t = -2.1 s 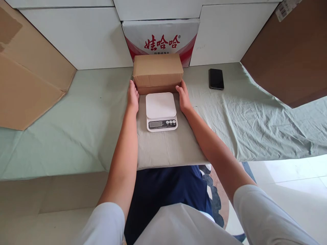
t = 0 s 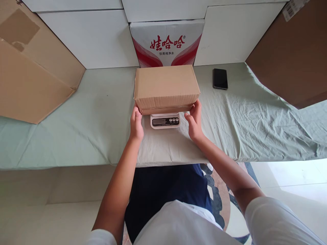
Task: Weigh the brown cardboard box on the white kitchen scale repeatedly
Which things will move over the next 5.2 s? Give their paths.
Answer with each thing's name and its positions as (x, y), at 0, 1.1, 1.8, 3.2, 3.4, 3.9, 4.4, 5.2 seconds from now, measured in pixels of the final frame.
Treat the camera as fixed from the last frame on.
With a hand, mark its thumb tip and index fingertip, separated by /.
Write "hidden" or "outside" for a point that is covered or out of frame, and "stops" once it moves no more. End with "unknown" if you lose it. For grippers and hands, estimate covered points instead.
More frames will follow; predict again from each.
right hand: (185, 114)/(191, 96) (187, 112)/(192, 95) (190, 111)/(195, 94) stops

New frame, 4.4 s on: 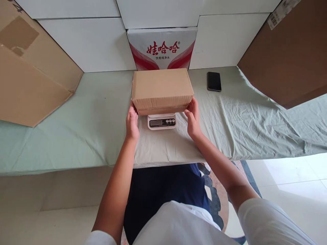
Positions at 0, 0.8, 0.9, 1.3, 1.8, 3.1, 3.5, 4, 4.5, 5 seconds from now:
small brown cardboard box: (162, 91) (162, 91) (162, 91) (163, 91) (162, 91) (161, 61) (160, 75) stops
left hand: (129, 112)/(136, 97) (131, 112)/(137, 98) (131, 112)/(137, 98) (131, 112)/(138, 99) (131, 112)/(139, 99) (128, 79)/(138, 73) (133, 82)/(141, 79) (113, 84)/(124, 77) (107, 85)/(125, 79) (115, 83)/(129, 80)
right hand: (185, 110)/(188, 95) (185, 110)/(188, 95) (185, 110)/(188, 95) (185, 110)/(188, 95) (185, 109)/(187, 95) (183, 76)/(187, 63) (176, 79)/(180, 75) (203, 75)/(202, 72) (202, 77)/(201, 74) (192, 79)/(192, 75)

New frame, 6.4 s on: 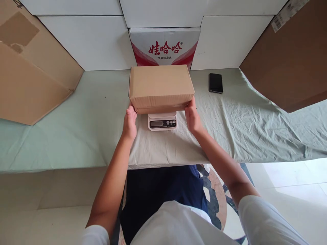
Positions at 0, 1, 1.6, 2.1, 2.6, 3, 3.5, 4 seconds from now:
left hand: (124, 109)/(139, 97) (127, 111)/(140, 100) (125, 111)/(135, 97) (118, 111)/(126, 97) (119, 111)/(127, 97) (120, 112)/(128, 97) (123, 112)/(133, 97) (128, 113)/(139, 99)
right hand: (185, 105)/(182, 90) (184, 109)/(183, 93) (186, 109)/(186, 92) (195, 104)/(193, 90) (193, 104)/(190, 91) (193, 104)/(188, 92) (193, 104)/(186, 92) (191, 102)/(185, 90)

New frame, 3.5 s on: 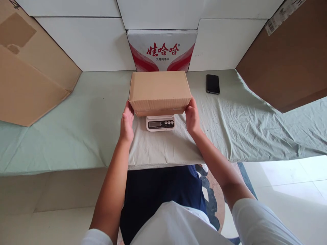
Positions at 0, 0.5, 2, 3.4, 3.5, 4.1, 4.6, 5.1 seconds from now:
small brown cardboard box: (160, 93) (160, 93) (158, 77) (158, 77) (158, 76) (159, 77) (159, 78) (160, 93)
left hand: (122, 113)/(131, 98) (126, 114)/(137, 100) (129, 80)/(138, 79) (130, 80)/(139, 79) (131, 80)/(140, 79) (132, 80)/(141, 79) (127, 100)/(135, 86) (130, 115)/(138, 101)
right hand: (191, 105)/(184, 93) (188, 103)/(183, 91) (179, 79)/(178, 74) (176, 82)/(175, 77) (176, 82)/(175, 76) (175, 82)/(176, 73) (183, 94)/(188, 74) (183, 107)/(187, 90)

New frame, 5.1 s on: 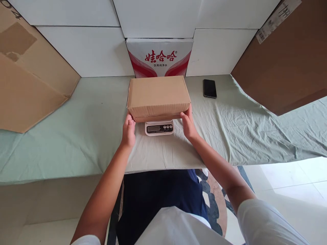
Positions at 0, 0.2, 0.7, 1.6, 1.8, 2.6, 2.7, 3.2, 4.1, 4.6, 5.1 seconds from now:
left hand: (128, 120)/(136, 106) (129, 120)/(136, 106) (127, 120)/(132, 104) (118, 119)/(125, 102) (119, 119)/(125, 102) (119, 119)/(127, 103) (119, 119)/(127, 103) (120, 119)/(128, 103) (124, 119)/(133, 104) (124, 119)/(133, 104) unknown
right hand: (181, 111)/(185, 94) (180, 112)/(184, 95) (184, 111)/(189, 95) (191, 109)/(195, 94) (191, 109)/(194, 94) (191, 109)/(190, 96) (191, 109)/(190, 96) (189, 109)/(187, 96) stops

